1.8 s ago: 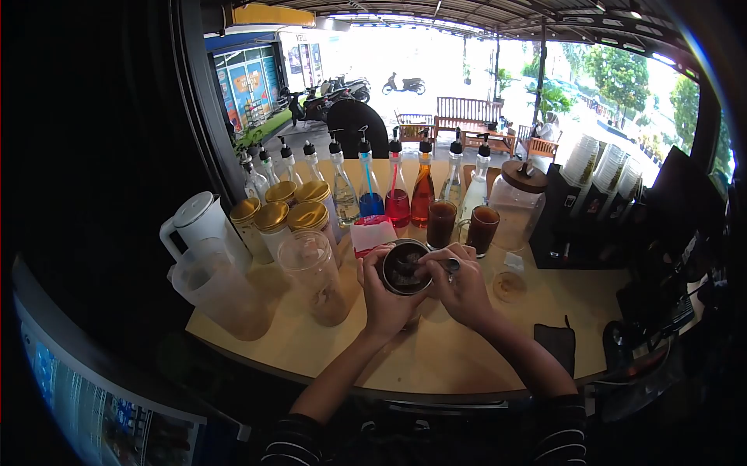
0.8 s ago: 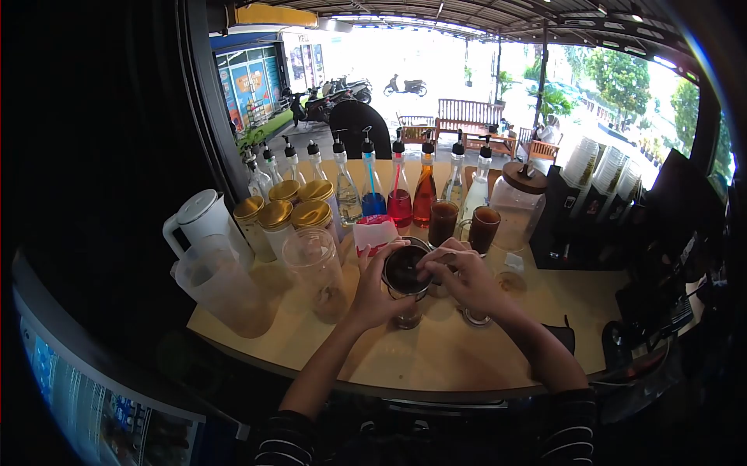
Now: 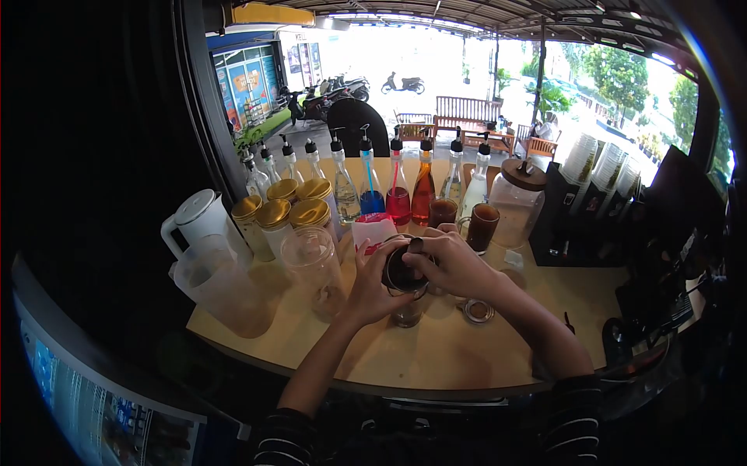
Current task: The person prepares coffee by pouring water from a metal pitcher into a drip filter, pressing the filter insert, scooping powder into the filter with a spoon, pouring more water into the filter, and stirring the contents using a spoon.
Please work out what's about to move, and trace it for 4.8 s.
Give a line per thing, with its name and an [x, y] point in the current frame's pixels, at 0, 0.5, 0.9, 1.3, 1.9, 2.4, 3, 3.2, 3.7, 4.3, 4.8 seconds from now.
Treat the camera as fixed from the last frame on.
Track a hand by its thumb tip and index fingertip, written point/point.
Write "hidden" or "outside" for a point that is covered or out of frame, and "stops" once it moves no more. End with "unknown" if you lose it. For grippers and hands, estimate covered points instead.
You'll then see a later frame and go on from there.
metal spoon: [413, 252] [431, 253] [429, 254] [413, 255] [398, 249] [383, 253] [379, 251] [381, 251] [382, 249] [383, 248] [367, 246]
small steel pitcher: [441, 287] [441, 287] [441, 287] [441, 287] [441, 287] [446, 268] [454, 232] [439, 228] [421, 218] stops
left hand: [420, 298]/[405, 244] [420, 288]/[396, 241] [420, 291]/[396, 244] [416, 277]/[403, 240] [400, 256]/[399, 249] [379, 255]/[377, 247] [372, 251]/[370, 243] [376, 251]/[373, 242] [382, 252]/[379, 242] [380, 251]/[377, 240] [365, 250]/[360, 238]
right hand: [410, 267]/[412, 263] [431, 250]/[431, 254] [429, 250]/[429, 254] [420, 254]/[420, 252] [468, 258]/[472, 247] [464, 263]/[463, 271] [479, 213]/[484, 220] [465, 210]/[474, 213] [444, 207]/[459, 208] [443, 207]/[461, 208] [437, 204]/[452, 204]

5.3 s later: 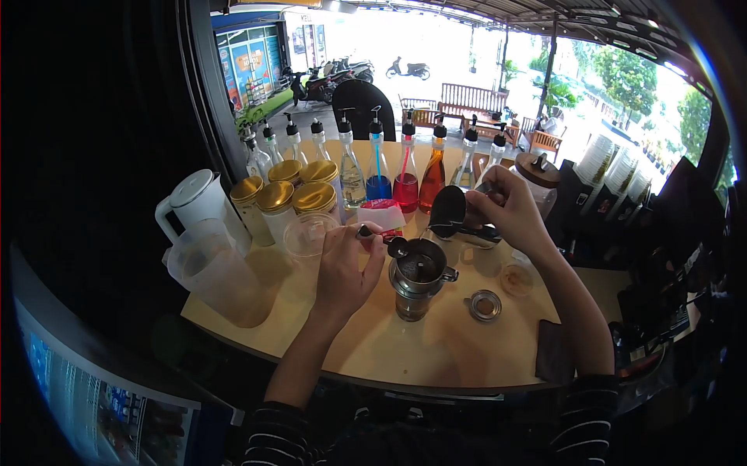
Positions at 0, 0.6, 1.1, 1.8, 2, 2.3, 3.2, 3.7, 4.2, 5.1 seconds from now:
metal spoon: [381, 239] [391, 239] [401, 245] [396, 245] [397, 248] [397, 251] [430, 281] [444, 267] [451, 259] [426, 244]
small steel pitcher: [461, 218] [478, 218] [466, 218] [474, 254] [467, 257] [459, 260] [458, 272] stops
left hand: [379, 243]/[375, 229] [387, 243]/[385, 231] [398, 249]/[397, 237] [390, 249]/[391, 239] [393, 252]/[395, 244] [397, 256]/[398, 247] [432, 292]/[409, 244] [433, 287]/[415, 235] [424, 287]/[414, 233] [419, 278]/[425, 230]
right hand: [467, 192]/[486, 195] [486, 196]/[507, 199] [475, 196]/[490, 196] [492, 233]/[502, 239] [485, 242]/[493, 247] [479, 249]/[484, 254] [435, 284]/[429, 276] [447, 278]/[443, 271] [461, 257]/[454, 258] [430, 258]/[427, 251]

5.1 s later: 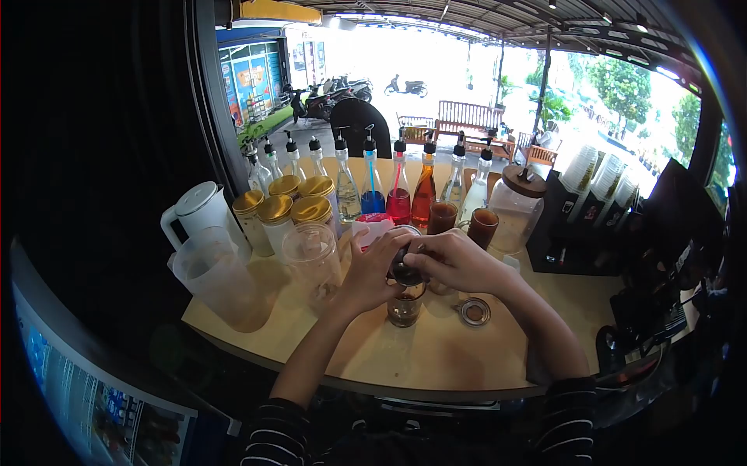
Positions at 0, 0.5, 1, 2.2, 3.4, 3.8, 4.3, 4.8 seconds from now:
metal spoon: [411, 249] [422, 241] [415, 239] [448, 242] [468, 335] stops
small steel pitcher: [442, 285] [442, 285] [442, 285] [442, 285] [442, 285] [446, 270] [449, 270] [462, 233]
left hand: [407, 283]/[411, 238] [411, 287]/[413, 238] [412, 287]/[410, 240] [414, 284]/[402, 237] [423, 279]/[394, 240] [417, 282]/[391, 238] stops
right hand: [412, 260]/[410, 254] [415, 244]/[427, 249] [410, 243]/[421, 247] [465, 222]/[454, 238] [468, 346]/[464, 343] [468, 264]/[470, 260] [471, 259]/[469, 268] [481, 211]/[483, 219]

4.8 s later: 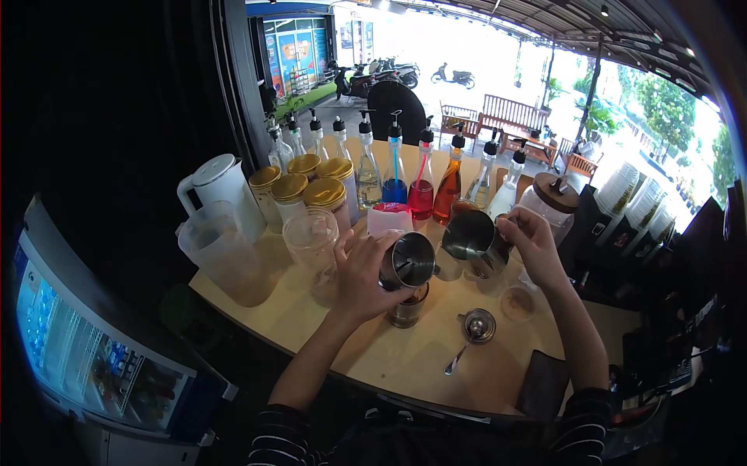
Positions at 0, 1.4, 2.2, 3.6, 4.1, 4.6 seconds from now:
metal drip coffee filter: [407, 262] [411, 268] [407, 267] [408, 263] [408, 275] [403, 277]
small steel pitcher: [474, 242] [461, 225] [449, 223] [464, 276] [459, 279] [441, 307]
left hand: [415, 287]/[398, 236] [425, 296]/[400, 243] [425, 293]/[399, 242] [424, 287]/[398, 238] [424, 299]/[398, 248] [326, 281]/[276, 257]
right hand: [498, 222]/[500, 230] [467, 201]/[481, 204] [456, 197]/[470, 201] [483, 261]/[489, 267] [482, 271]/[485, 272] [380, 249]/[375, 228]

